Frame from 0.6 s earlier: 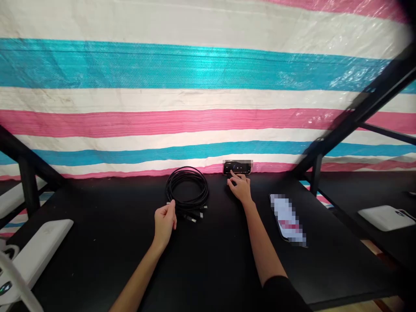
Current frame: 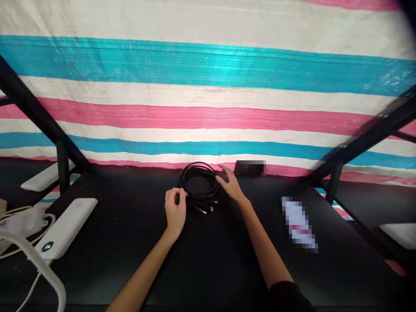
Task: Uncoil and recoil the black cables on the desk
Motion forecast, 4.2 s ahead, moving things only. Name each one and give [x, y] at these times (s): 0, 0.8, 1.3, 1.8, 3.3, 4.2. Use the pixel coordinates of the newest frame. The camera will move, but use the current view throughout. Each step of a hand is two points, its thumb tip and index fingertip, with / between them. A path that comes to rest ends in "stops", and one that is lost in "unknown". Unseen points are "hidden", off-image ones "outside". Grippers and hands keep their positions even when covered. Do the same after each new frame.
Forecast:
black coiled cable: [200, 182] [200, 182] [200, 182] [200, 182] [198, 183] [189, 184]
black coiled cable: [200, 185] [200, 185] [200, 185] [200, 185] [198, 186] [189, 187]
black coiled cable: [200, 187] [200, 187] [200, 187] [200, 187] [198, 188] [189, 190]
left hand: [183, 190]/[187, 195] [182, 188]/[175, 181] [174, 188]/[172, 183] [177, 189]/[176, 183] [184, 191]/[179, 182] [199, 206]/[192, 200]
right hand: [217, 176]/[218, 166] [227, 180]/[224, 175] [227, 182]/[222, 177] [222, 183]/[219, 179] [221, 184]/[218, 180] [212, 190]/[210, 185]

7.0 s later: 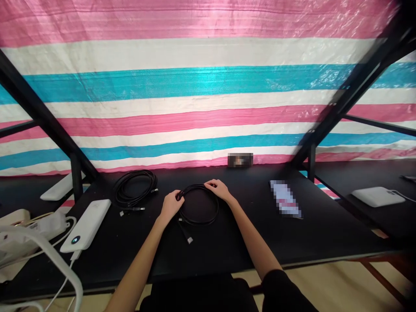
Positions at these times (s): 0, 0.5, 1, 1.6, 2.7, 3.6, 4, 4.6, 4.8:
black coiled cable: [198, 205] [198, 203] [200, 204] [197, 180] [201, 181] [194, 178] [195, 178] [199, 177] [193, 178]
left hand: [182, 197]/[183, 194] [181, 188]/[183, 185] [181, 186]/[182, 188] [144, 181]/[149, 182] [165, 181]/[168, 183] [151, 180]/[156, 182] [141, 182]/[148, 185] [138, 184]/[146, 192] [143, 183]/[151, 191]

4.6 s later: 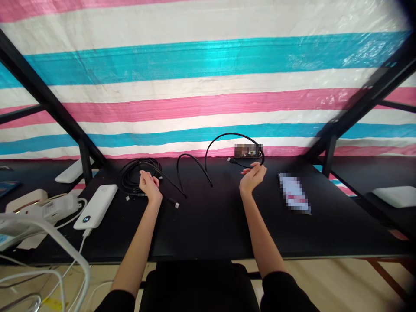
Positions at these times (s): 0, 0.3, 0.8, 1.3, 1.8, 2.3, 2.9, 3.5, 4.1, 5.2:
black coiled cable: [203, 166] [198, 167] [195, 170] [202, 171] [206, 173] [201, 184] [206, 198] [210, 178] [202, 191] [191, 192]
left hand: [141, 171]/[150, 179] [146, 170]/[155, 178] [160, 169]/[165, 178] [180, 175]/[180, 169] [186, 180]/[180, 169] [188, 180]/[188, 172] [194, 182]/[196, 178] [178, 170]/[182, 167] [194, 180]/[194, 180] [181, 173]/[175, 180]
right hand: [260, 165]/[251, 166] [243, 164]/[236, 166] [224, 163]/[215, 165] [213, 170]/[230, 154] [220, 168]/[219, 163] [209, 174]/[210, 167] [211, 176]/[209, 177] unknown

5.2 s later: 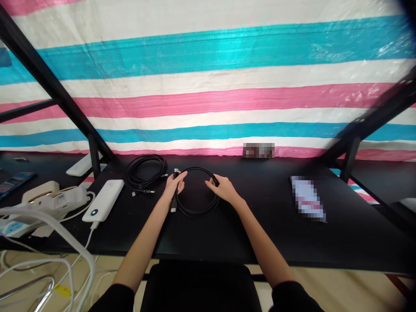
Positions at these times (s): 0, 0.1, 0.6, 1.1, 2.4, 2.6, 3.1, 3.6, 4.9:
black coiled cable: [196, 191] [195, 186] [204, 181] [204, 180] [199, 173] [199, 173] [207, 168] stops
black coiled cable: [146, 172] [146, 172] [146, 172] [146, 172] [146, 172] [146, 172] [146, 172] [147, 172] [127, 172]
left hand: [187, 172]/[180, 179] [183, 169]/[176, 179] [192, 176]/[198, 184] [196, 181]/[203, 187] [207, 185]/[217, 191] [187, 174]/[193, 178] [173, 171]/[175, 173] [166, 174]/[158, 171] [147, 166]/[145, 163]
right hand: [207, 182]/[212, 186] [207, 182]/[210, 184] [218, 171]/[215, 169] [218, 173]/[218, 169] [213, 178]/[211, 173] [204, 190]/[202, 182] [213, 180]/[209, 176] stops

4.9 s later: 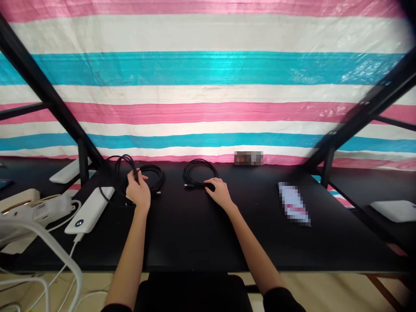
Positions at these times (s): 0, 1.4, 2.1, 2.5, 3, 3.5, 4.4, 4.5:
black coiled cable: [119, 179] [192, 188] [201, 189] [199, 188] [201, 193] [201, 196] [198, 189] [198, 189]
left hand: [141, 172]/[138, 170] [176, 178]/[175, 176] [183, 180]/[180, 178] [177, 176]/[179, 178] [178, 178]/[180, 183] [179, 177]/[180, 184] [161, 172]/[169, 177] [163, 173]/[170, 179]
right hand: [207, 187]/[204, 183] [206, 180]/[203, 174] [217, 170]/[207, 172] [214, 174]/[210, 171] [215, 174]/[212, 180] [211, 177]/[202, 181] [218, 171]/[208, 177] [217, 172]/[208, 176]

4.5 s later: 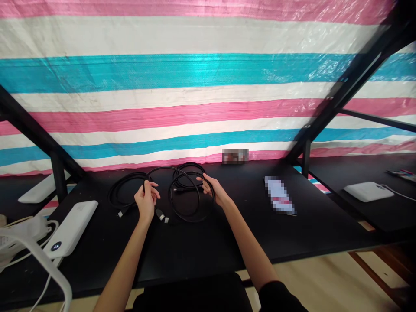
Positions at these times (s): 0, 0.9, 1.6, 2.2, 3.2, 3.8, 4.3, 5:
black coiled cable: [185, 194] [182, 198] [183, 195] [185, 198] [167, 196] [180, 199] [186, 196] [187, 195]
left hand: [148, 181]/[157, 186] [148, 182]/[159, 190] [158, 182]/[164, 188] [161, 182]/[161, 195] [127, 182]/[143, 192] [148, 180]/[158, 191] [161, 186]/[162, 192] [155, 185]/[159, 184]
right hand: [204, 173]/[196, 179] [201, 177]/[195, 180] [197, 181]/[195, 186] [197, 179]/[193, 183] [213, 172]/[205, 172] [217, 168]/[210, 169] [223, 165]/[217, 165] [212, 170]/[212, 166]

